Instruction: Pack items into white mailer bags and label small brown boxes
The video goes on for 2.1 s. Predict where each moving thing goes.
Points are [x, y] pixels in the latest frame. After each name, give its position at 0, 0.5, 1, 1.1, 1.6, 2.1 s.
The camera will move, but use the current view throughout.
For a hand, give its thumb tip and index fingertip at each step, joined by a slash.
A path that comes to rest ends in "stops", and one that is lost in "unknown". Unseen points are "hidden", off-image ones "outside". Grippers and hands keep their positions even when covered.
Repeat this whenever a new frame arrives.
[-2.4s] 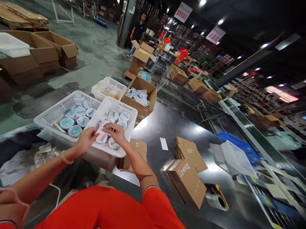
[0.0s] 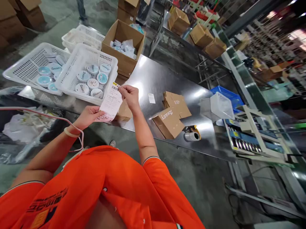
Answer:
strip of shipping labels: [110, 104] [111, 106] [108, 106] [107, 107] [102, 103] [79, 108]
left hand: [109, 115]/[106, 114] [109, 112]/[107, 113] [104, 110]/[101, 113] [103, 110]/[101, 113] [93, 109]/[93, 106] [79, 107]/[80, 110]
right hand: [116, 87]/[118, 91] [120, 83]/[124, 91] [118, 82]/[123, 93] [120, 81]/[124, 92] [116, 79]/[117, 88] [81, 106]/[90, 105]

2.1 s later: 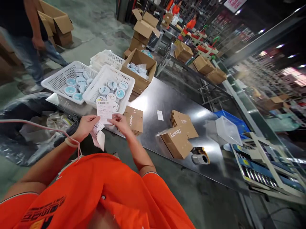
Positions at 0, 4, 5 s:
strip of shipping labels: [102, 119] [104, 108] [103, 106]
white basket with rubber band tray: [107, 61] [113, 59] hidden
left hand: [103, 118]/[101, 120] [102, 101]/[101, 108] unknown
right hand: [106, 117]/[111, 117] [122, 77]/[122, 78] unknown

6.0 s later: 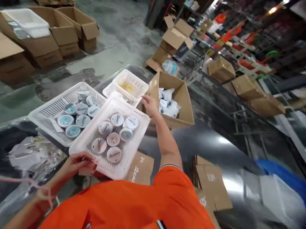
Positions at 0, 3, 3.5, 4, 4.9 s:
strip of shipping labels: [87, 168] [108, 203] [112, 193] [113, 201] [120, 219]
flat brown Sbeauty box: [141, 169] [141, 169] [135, 174] [152, 184] [111, 183]
white basket with rubber band tray: [127, 88] [132, 108] stops
white shipping label: hidden [132, 172] [132, 172] [147, 177] [106, 156]
left hand: [93, 162]/[91, 162] [107, 205]/[114, 186] [113, 194]/[118, 181] [119, 205]/[119, 179] [128, 224]/[124, 197]
right hand: [140, 100]/[139, 99] [130, 190]/[128, 185] [139, 171]/[144, 166] [156, 184]/[157, 177] [123, 203]/[127, 200]

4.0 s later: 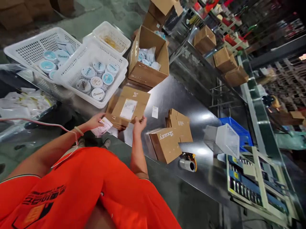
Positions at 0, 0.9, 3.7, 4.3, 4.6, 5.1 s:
strip of shipping labels: [102, 127] [107, 131] [101, 126] [97, 126] [99, 127] [99, 127]
flat brown Sbeauty box: [130, 106] [103, 71] stops
flat brown Sbeauty box: [113, 108] [113, 108] [116, 79] [89, 81] stops
white shipping label: [128, 109] [91, 82] [91, 82] hidden hidden hidden
white shipping label: hidden hidden [118, 87] [92, 84] stops
left hand: [106, 126]/[107, 115] [112, 128]/[110, 121] [104, 123]/[103, 119] [98, 129]/[98, 118] [100, 130]/[101, 118] [101, 127]/[101, 120]
right hand: [135, 114]/[137, 112] [109, 122]/[112, 122] [128, 93]/[131, 91] [111, 102]/[109, 104] [111, 106]/[110, 107] [111, 109]/[112, 108]

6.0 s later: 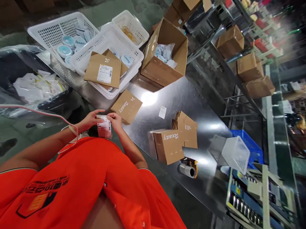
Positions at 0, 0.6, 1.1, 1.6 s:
strip of shipping labels: [104, 126] [111, 126] [116, 122] hidden
left hand: [106, 122]/[106, 112] [116, 123]/[115, 117] [119, 128]/[116, 126] unknown
right hand: [104, 115]/[108, 116] [115, 118]/[117, 121] [130, 104]/[130, 105] [123, 104]/[128, 99]

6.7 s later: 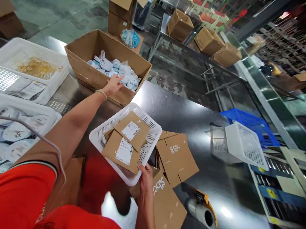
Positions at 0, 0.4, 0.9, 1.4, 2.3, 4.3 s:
flat brown Sbeauty box: [122, 151] [100, 151] [86, 129] hidden hidden hidden
flat brown Sbeauty box: [132, 130] [109, 126] [98, 113] stops
white plastic basket of round tins: [126, 142] [103, 135] [95, 120] stops
white shipping label: [124, 152] [102, 150] [91, 129] hidden hidden hidden
white shipping label: [131, 130] [106, 128] [96, 113] stops
left hand: [122, 84]/[118, 81] [85, 107]/[81, 90] outside/[5, 222] outside outside outside
right hand: [137, 164]/[138, 163] [119, 155]/[122, 157] [93, 140]/[96, 127] [71, 136]/[72, 132] unknown

